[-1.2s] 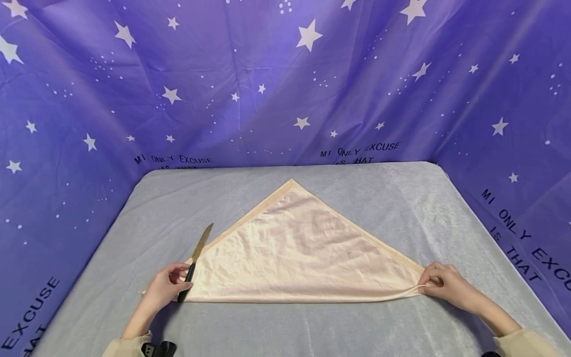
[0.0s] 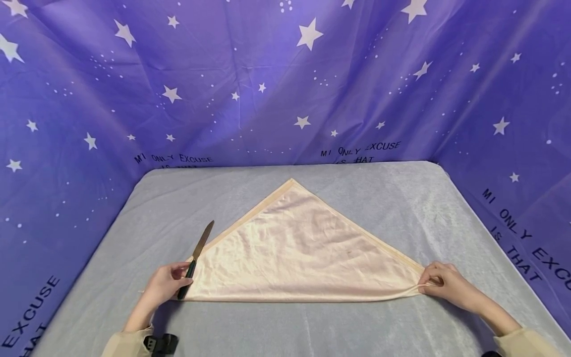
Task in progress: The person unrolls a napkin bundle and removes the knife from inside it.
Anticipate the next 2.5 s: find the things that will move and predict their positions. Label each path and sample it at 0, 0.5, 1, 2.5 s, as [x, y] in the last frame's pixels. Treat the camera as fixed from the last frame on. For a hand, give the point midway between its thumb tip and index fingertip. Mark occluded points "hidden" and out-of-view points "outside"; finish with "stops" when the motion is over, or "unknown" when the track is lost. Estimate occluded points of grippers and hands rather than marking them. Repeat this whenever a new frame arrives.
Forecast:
gold knife with dark green handle: [195, 259] [198, 235] [207, 213] hidden
left hand: [192, 274] [197, 249] [206, 225] unknown

